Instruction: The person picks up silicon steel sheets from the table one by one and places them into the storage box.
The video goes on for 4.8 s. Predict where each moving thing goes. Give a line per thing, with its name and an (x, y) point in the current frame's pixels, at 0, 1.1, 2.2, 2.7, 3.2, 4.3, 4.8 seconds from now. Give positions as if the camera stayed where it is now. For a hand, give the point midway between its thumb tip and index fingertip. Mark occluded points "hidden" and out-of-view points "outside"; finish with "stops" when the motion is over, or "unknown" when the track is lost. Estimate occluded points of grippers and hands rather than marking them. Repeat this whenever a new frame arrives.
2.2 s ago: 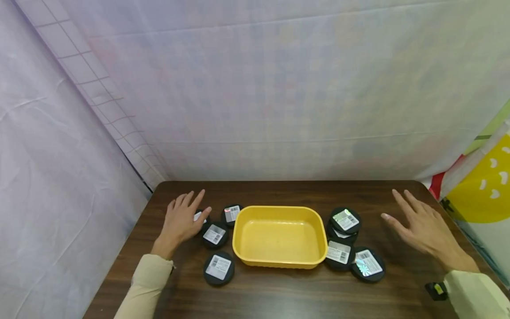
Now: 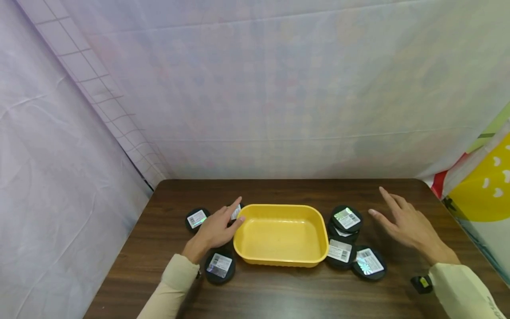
left hand: (250, 207) (257, 215) stops
right hand: (380, 199) (364, 199) (341, 209) (338, 210) (336, 210) (342, 206) (332, 202)

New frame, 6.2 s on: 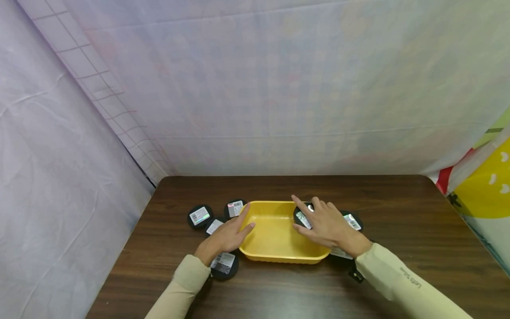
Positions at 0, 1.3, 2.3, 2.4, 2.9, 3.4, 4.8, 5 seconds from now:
black round disc with barcode label: (305, 216) (299, 224) (298, 227) (298, 227) (298, 228) (298, 229) (298, 235) (298, 235)
right hand: (299, 210) (293, 218) stops

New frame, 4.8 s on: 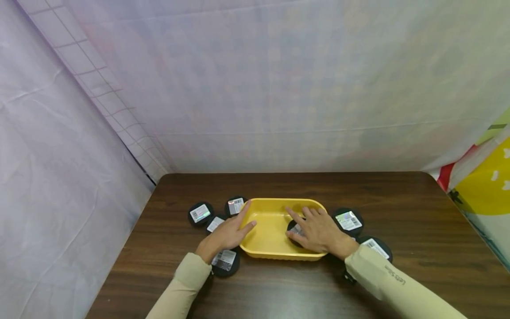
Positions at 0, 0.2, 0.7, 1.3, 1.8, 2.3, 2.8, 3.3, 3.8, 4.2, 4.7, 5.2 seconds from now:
right hand: (293, 218) (293, 217) (296, 214) (308, 209) (323, 206) (338, 209) (346, 218) (341, 231) (333, 236) (332, 237) stops

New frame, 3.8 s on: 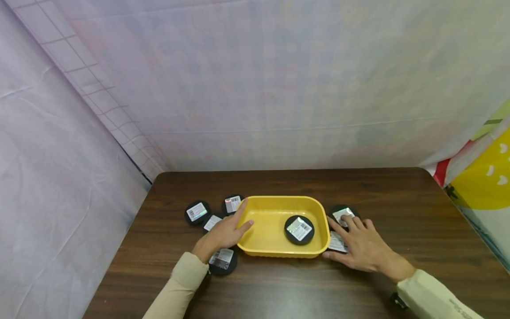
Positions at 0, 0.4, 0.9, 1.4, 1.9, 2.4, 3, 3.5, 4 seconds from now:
black round disc with barcode label: (339, 243) (339, 244) (339, 245) (338, 245) (338, 245) (339, 244) (345, 231) (352, 223) (354, 217)
right hand: (330, 233) (329, 234) (330, 237) (331, 238) (331, 237) (332, 235) (336, 223) (342, 213) (345, 205)

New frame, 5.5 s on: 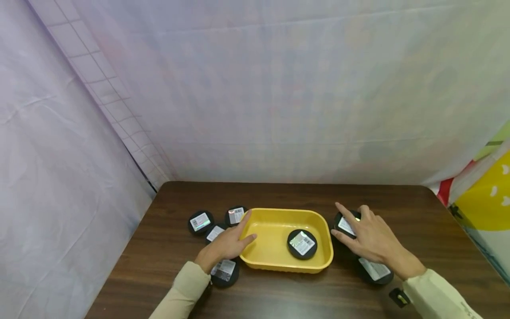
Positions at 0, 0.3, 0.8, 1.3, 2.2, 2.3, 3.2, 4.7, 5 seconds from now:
black round disc with barcode label: (348, 225) (346, 226) (343, 226) (337, 224) (323, 226) (322, 226) (308, 229) (298, 239) (298, 241)
right hand: (339, 216) (338, 216) (335, 216) (329, 216) (316, 218) (315, 219) (300, 223) (291, 234) (291, 237)

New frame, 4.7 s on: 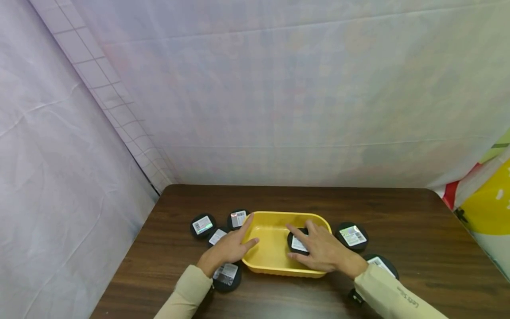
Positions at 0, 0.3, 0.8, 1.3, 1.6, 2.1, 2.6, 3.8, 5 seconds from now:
right hand: (293, 237) (293, 241) (294, 244) (294, 244) (294, 244) (294, 242) (300, 232) (317, 223) (342, 215)

